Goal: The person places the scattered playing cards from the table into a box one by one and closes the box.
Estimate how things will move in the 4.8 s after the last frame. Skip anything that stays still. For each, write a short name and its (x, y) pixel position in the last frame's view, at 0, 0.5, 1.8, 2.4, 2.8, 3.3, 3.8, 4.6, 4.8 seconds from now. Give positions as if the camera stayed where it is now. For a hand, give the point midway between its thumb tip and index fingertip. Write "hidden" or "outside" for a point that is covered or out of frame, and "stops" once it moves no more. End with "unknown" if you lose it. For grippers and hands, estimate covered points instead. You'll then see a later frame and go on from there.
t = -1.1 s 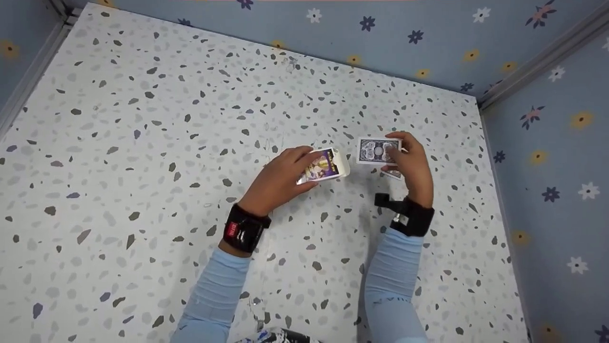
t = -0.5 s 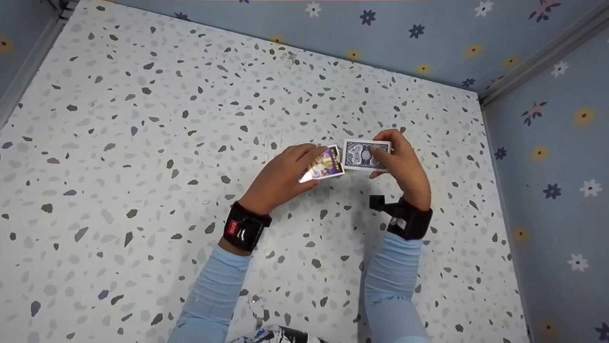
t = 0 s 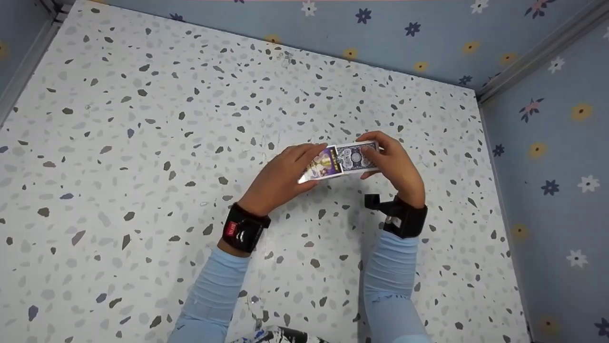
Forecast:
blue-backed playing card: (393, 159) (393, 159) (393, 159) (392, 157) (391, 156) (391, 157) (387, 164) (373, 166) (375, 162)
right hand: (353, 141) (344, 138) (338, 142) (374, 146) (385, 149) (383, 152) (380, 156) (381, 156) (385, 148)

